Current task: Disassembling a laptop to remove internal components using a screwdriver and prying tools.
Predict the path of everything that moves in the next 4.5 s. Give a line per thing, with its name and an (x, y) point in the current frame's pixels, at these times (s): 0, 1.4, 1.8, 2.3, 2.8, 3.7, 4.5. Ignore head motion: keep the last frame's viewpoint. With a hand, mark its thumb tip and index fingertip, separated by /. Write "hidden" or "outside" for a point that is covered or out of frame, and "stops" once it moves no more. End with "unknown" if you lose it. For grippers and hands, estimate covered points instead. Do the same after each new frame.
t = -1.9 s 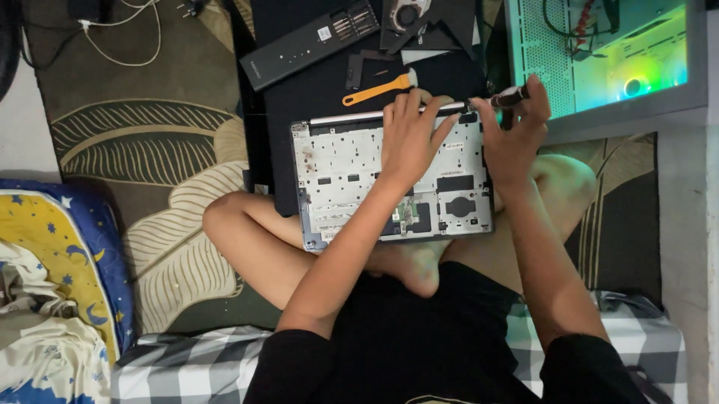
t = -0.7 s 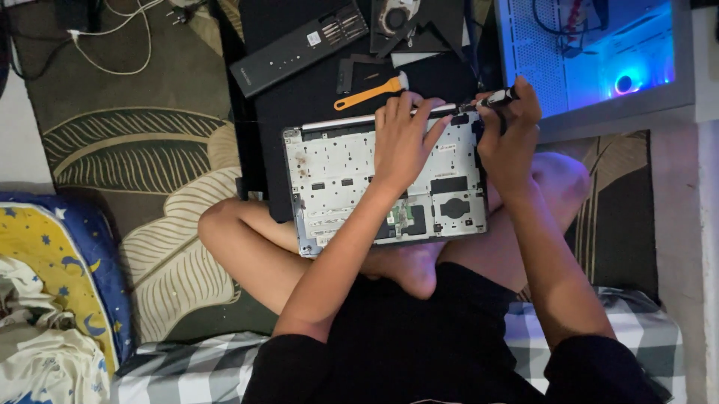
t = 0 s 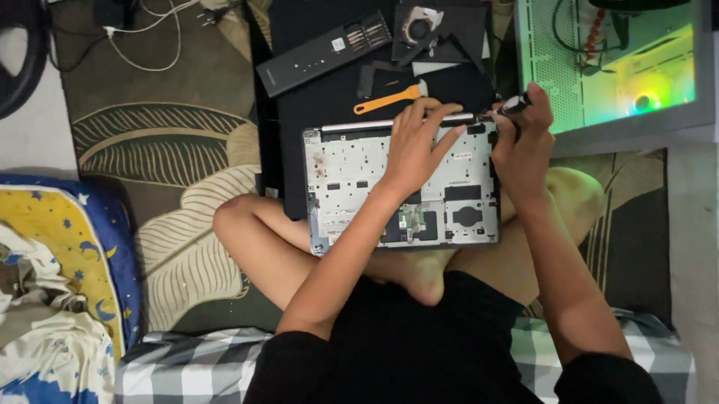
black and white screwdriver: (511, 105) (510, 103) (521, 98) (469, 203) (444, 200) (354, 107) (312, 104)
left hand: (461, 126)/(457, 109) (324, 48)/(320, 43) (357, 74)/(365, 71) (384, 190)/(399, 183) (379, 190)/(393, 186) (363, 180)/(357, 156) (375, 172)/(371, 142)
right hand: (497, 113)/(535, 85) (501, 116)/(535, 83) (504, 107)/(553, 80) (432, 194)/(514, 213) (415, 189)/(485, 207) (342, 126)/(373, 70) (312, 119)/(309, 79)

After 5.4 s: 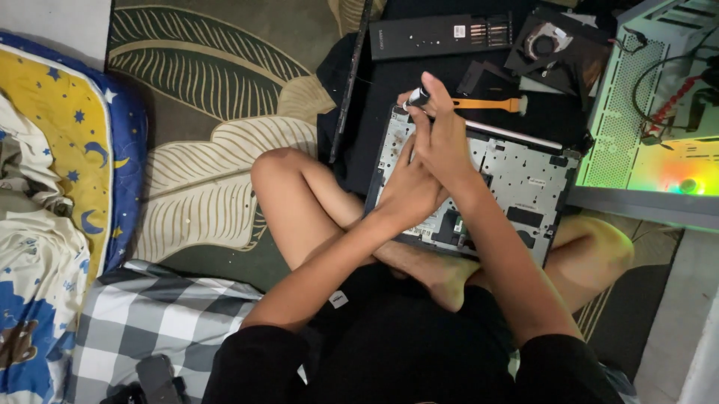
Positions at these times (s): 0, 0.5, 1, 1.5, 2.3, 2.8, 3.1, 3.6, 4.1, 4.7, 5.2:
black and white screwdriver: (417, 99) (418, 99) (420, 94) (417, 96) (416, 95) (417, 98) (417, 99) (408, 98) (410, 98) (521, 110) (521, 127)
left hand: (453, 183)/(454, 154) (454, 183)/(456, 152) (456, 182)/(458, 148) (455, 184)/(457, 152) (454, 178)/(457, 144) (461, 177)/(461, 145) (461, 177)/(460, 145) (460, 175)/(459, 143) (459, 179)/(460, 146) (468, 182)/(468, 143) (467, 185)/(470, 145)
right hand: (411, 110)/(427, 76) (402, 110)/(429, 75) (408, 110)/(435, 72) (406, 110)/(429, 71) (392, 112)/(428, 69) (407, 111)/(430, 73) (404, 109)/(426, 72) (398, 111)/(411, 74) (396, 112)/(411, 76) (524, 119)/(536, 99) (592, 173)/(611, 210)

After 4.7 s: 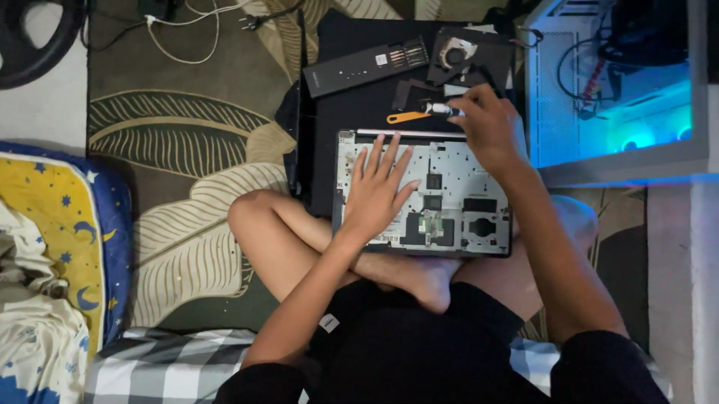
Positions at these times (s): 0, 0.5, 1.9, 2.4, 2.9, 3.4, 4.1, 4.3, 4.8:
black and white screwdriver: (443, 110) (462, 123) stops
green laptop motherboard: hidden hidden (544, 128) (564, 113) (476, 161) (470, 167) stops
left hand: (418, 182)/(410, 148) (419, 184)/(412, 150) (427, 179)/(417, 147) (427, 176)/(417, 143) (426, 178)/(414, 146) (424, 180)/(415, 148) (445, 197)/(426, 160) stops
right hand: (455, 118)/(457, 99) (533, 150)/(558, 178) (554, 154)/(551, 163) (557, 160)/(584, 146) (516, 185)/(486, 175) (481, 209)/(488, 181) (504, 190)/(514, 180) (498, 192)/(508, 181) (511, 163)/(519, 151)

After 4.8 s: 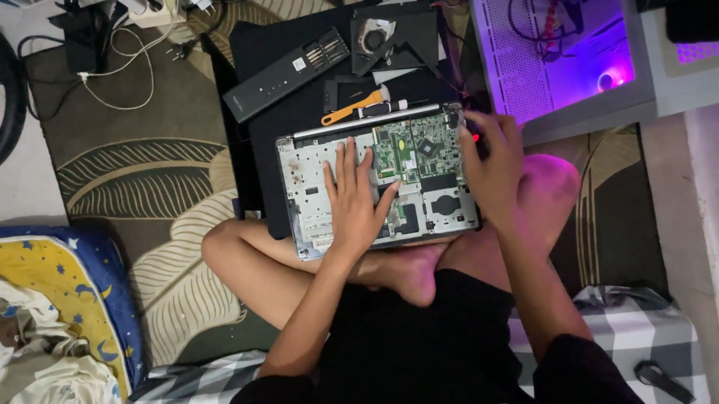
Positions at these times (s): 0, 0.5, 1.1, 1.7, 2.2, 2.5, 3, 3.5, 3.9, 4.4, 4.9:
left hand: (398, 183)/(371, 151) (399, 184)/(372, 153) (398, 182)/(372, 152) (434, 107)/(432, 105) (430, 105)/(429, 111) (423, 101)/(429, 107) (422, 109)/(423, 109) (427, 104)/(427, 105) (427, 106)/(429, 104) (422, 104)/(428, 100) (432, 103)/(429, 105)
right hand: (459, 131)/(463, 116) (447, 115)/(444, 112) (446, 121)/(446, 117) (445, 134)/(440, 111) (441, 145)/(441, 111) stops

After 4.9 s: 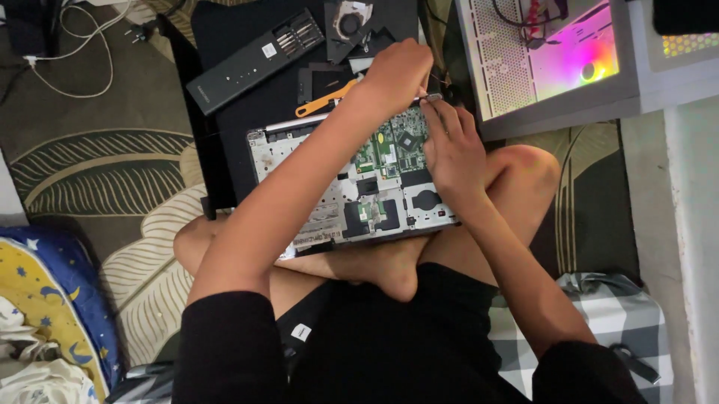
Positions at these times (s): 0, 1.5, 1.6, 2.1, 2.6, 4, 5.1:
black and white screwdriver: (346, 104) (346, 104) (346, 104) (346, 104) (346, 104) (346, 104) (324, 102)
green laptop motherboard: (398, 143) (396, 144) (398, 144) (397, 143) (402, 147) (370, 152) (369, 152)
left hand: (419, 89)/(415, 92) (414, 91)/(411, 89) (408, 93)/(411, 93) (417, 88)/(412, 92) (421, 83)/(425, 74) (339, 182)/(337, 155) (223, 89)/(218, 80)
right hand: (428, 138)/(425, 102) (432, 137)/(425, 97) (431, 136)/(425, 97) (430, 134)/(424, 97) (433, 138)/(422, 99) (400, 156)/(398, 130) (339, 109)/(336, 91)

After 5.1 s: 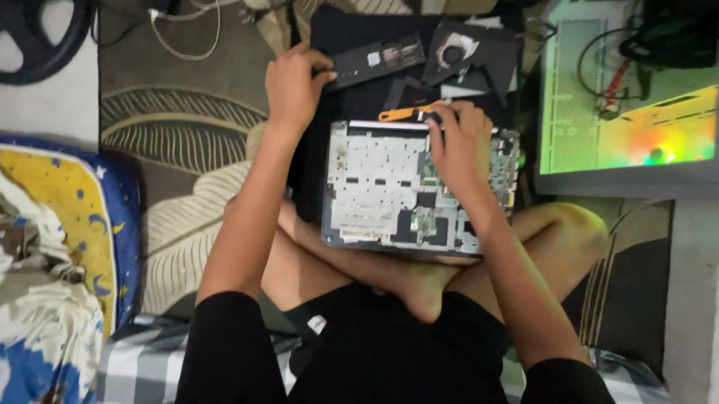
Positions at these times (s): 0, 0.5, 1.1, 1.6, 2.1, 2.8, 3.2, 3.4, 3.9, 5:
black and white screwdriver: (427, 114) (437, 108) (515, 138) (530, 209) (509, 226) (489, 224) (510, 151) (481, 120) (469, 123) (462, 125)
left hand: (329, 79)/(328, 70) (330, 67)/(320, 69) (414, 191)/(421, 193) (426, 200)/(442, 203) (424, 205)/(439, 208) (432, 197)/(448, 204) (454, 201)/(448, 168) (450, 207)/(438, 160) stops
right hand: (431, 124)/(434, 108) (432, 115)/(433, 99) (534, 133)/(561, 124) (493, 206)/(624, 219) (474, 220)/(586, 234) (454, 215)/(550, 238) (493, 153)/(563, 139) (464, 131)/(508, 105) (453, 134)/(486, 109) (446, 138)/(478, 109)

